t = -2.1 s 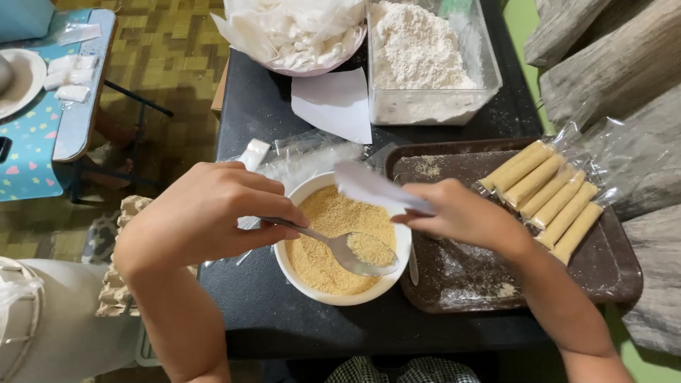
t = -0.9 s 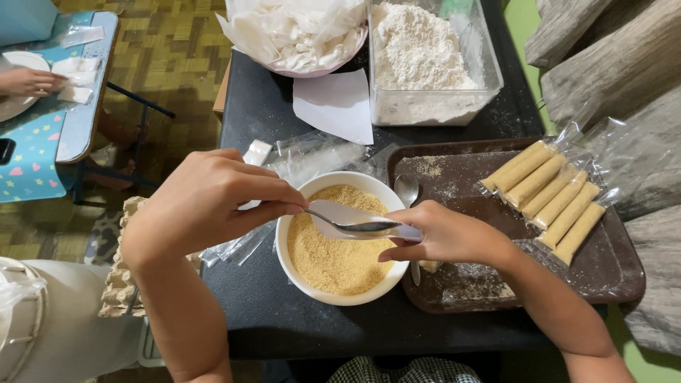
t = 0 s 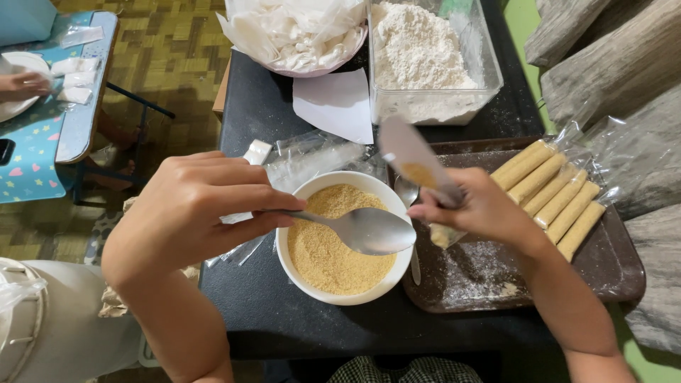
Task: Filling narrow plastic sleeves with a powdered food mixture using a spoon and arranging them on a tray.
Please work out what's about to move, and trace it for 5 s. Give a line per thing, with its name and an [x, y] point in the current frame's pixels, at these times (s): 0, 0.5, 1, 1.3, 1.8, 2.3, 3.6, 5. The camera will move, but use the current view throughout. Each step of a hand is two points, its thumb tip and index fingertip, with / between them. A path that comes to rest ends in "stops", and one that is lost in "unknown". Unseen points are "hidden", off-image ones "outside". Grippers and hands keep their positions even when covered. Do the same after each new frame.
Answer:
metal spoon: [338, 224] [337, 215] [328, 192] [329, 192] [331, 206] [330, 217] [349, 239] [352, 240]
white paper funnel: [418, 165] [477, 134] [594, 115] [639, 138] [440, 142] [376, 184] [380, 200] [370, 235]
powder-filled plastic sleeve: [443, 234] [461, 220] [486, 226] [507, 240] [466, 243] [440, 251] [442, 262] [443, 273]
left hand: [292, 218]/[303, 205] [300, 210]/[306, 204] [298, 192]/[302, 184] [302, 193]/[302, 185] [301, 207]/[306, 201] [304, 213]/[315, 209] [326, 227]/[340, 229] [320, 218]/[328, 219]
right hand: [417, 217]/[432, 218] [445, 193]/[462, 202] [503, 174]/[518, 188] [535, 194]/[541, 197] [420, 195]/[433, 202] [406, 221]/[374, 198] [407, 226]/[416, 248] [408, 262]/[401, 263]

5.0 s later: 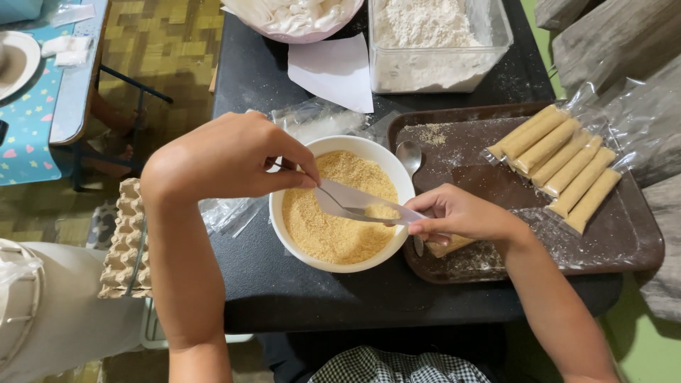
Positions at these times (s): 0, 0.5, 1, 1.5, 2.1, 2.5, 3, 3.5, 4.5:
metal spoon: [345, 209] [345, 198] [341, 189] stops
white paper funnel: [367, 207] [371, 200] [373, 192] [408, 119] [503, 57] [606, 40] [671, 41] [680, 37] outside
powder-filled plastic sleeve: [447, 246] [450, 245] [452, 242] [461, 215] [482, 197] [487, 179] [527, 170] [557, 161] [565, 152]
left hand: [309, 184]/[318, 186] [311, 175]/[316, 173] [304, 168]/[311, 164] [287, 169]/[299, 164] [290, 171]/[302, 166] [294, 171]/[306, 168] [300, 173]/[313, 172] [298, 178]/[312, 170] [303, 174]/[315, 168]
right hand: [409, 235]/[401, 237] [413, 233]/[390, 226] [414, 227]/[388, 221] [429, 168]/[399, 149] [488, 140]/[452, 108] [559, 130]/[529, 89] [639, 85]/[619, 70] [648, 69]/[627, 77] [671, 76]/[642, 100]

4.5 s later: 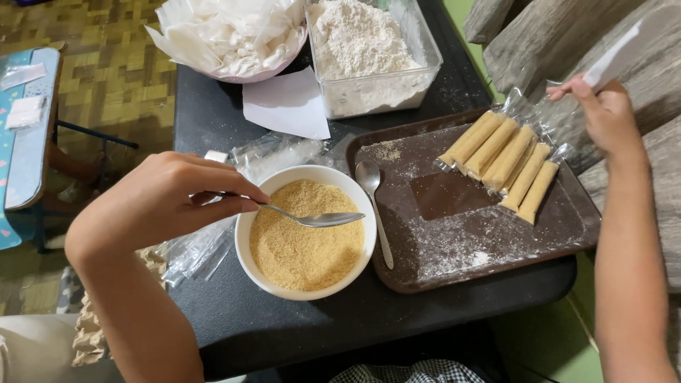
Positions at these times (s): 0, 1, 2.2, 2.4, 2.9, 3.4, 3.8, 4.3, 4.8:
metal spoon: [298, 219] [303, 218] [284, 227] [285, 227] [279, 224] stops
white paper funnel: [619, 53] [499, 141] [406, 152] [410, 153] [393, 166] [409, 158] [432, 155] [451, 148] [482, 128]
empty clear plastic sleeve: hidden hidden hidden hidden hidden [268, 136] [289, 133] [428, 207] [433, 225]
left hand: [252, 214]/[264, 206] [256, 213]/[269, 208] [271, 217]/[279, 214] [255, 205]/[264, 202] [246, 136]/[244, 128] [258, 131]/[256, 130] [274, 112]/[277, 108] [428, 247]/[421, 243] [417, 294]/[414, 293]
right hand: [573, 79]/[557, 101] [527, 160]/[506, 144] [420, 164]/[395, 180] [413, 175]/[403, 191] [394, 195]/[398, 206] [400, 188]/[411, 203] [409, 207]/[401, 212] [438, 193]/[412, 198] [440, 171]/[428, 165]

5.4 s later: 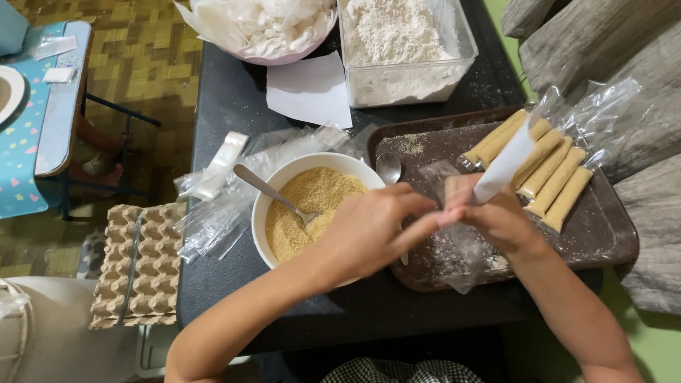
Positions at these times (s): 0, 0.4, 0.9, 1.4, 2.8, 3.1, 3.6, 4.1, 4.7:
white paper funnel: [509, 160] [501, 183] [430, 116] [258, 78] [285, 104] [300, 96] [334, 112] [350, 92] [345, 98]
empty clear plastic sleeve: [458, 250] [452, 247] [342, 142] [222, 117] [253, 143] stops
left hand: [452, 223]/[435, 213] [439, 209]/[436, 206] [293, 116]/[279, 100] [166, 137]/[164, 135] [198, 158]/[184, 135] [166, 155]/[153, 134] [196, 180]/[193, 158] [238, 184]/[244, 168] [271, 178]/[279, 166]
right hand: [454, 215]/[455, 220] [433, 224]/[436, 223] [412, 174]/[409, 162] [274, 98]/[280, 87] [311, 128]/[310, 122] [323, 121]/[332, 117] [350, 151]/[353, 133] [349, 137]/[356, 136] [340, 139]/[353, 135]

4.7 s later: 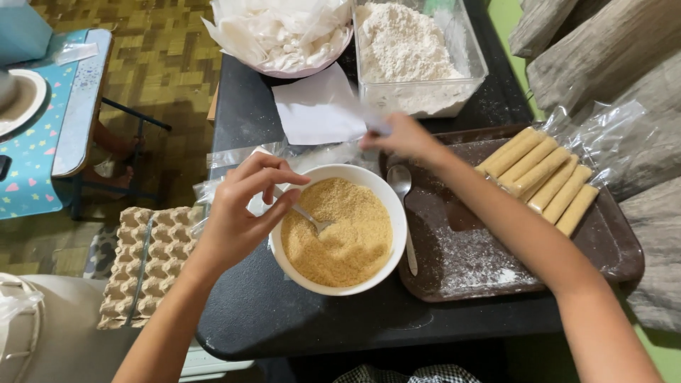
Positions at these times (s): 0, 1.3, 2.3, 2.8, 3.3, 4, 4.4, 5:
white paper funnel: [362, 115] [600, 46] [376, 66] [323, 99] [327, 109] [337, 132] [326, 142] [367, 111]
empty clear plastic sleeve: [335, 157] [469, 140] [305, 110] [288, 135] [294, 142] [293, 153] hidden hidden
left hand: [298, 192]/[307, 181] [434, 209]/[422, 213] [244, 115]/[247, 114] [237, 146]/[233, 138] [246, 153]/[245, 145] [222, 149]/[213, 122] [260, 221]/[253, 208] [251, 220]/[239, 201]
right hand: [356, 153]/[368, 149] [539, 60]/[521, 54] [371, 108]/[371, 102] [339, 125]/[341, 122] [348, 135]/[350, 132] [360, 155]/[349, 141] [349, 168]/[345, 153] [368, 143]/[368, 145]

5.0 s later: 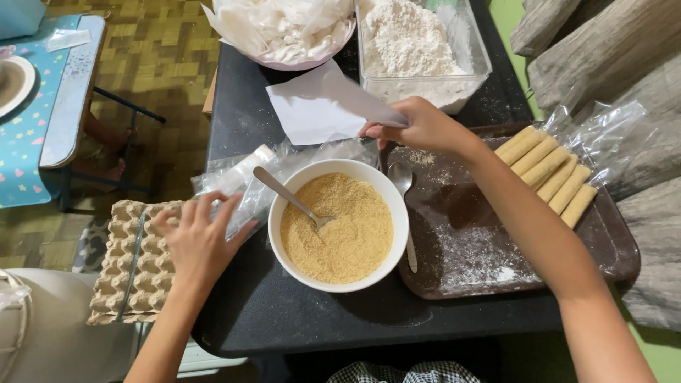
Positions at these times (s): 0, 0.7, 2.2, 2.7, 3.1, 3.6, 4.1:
white paper funnel: [369, 106] [441, 89] [304, 80] [334, 104] [332, 123] [347, 138] [365, 151]
empty clear plastic sleeve: [303, 160] [310, 147] [465, 192] [485, 179] [506, 176] [523, 178] [513, 182]
left hand: [248, 216]/[236, 196] [218, 149]/[218, 152] [376, 107]/[371, 98] [400, 118]/[385, 107] [392, 118]/[371, 116] [415, 130]/[403, 122] [428, 150]/[436, 134]
right hand: [369, 138]/[369, 141] [418, 135]/[412, 137] [453, 159]/[452, 152] [461, 158]/[455, 146] [458, 155]/[455, 135] [462, 145]/[450, 123] [447, 153]/[443, 131]

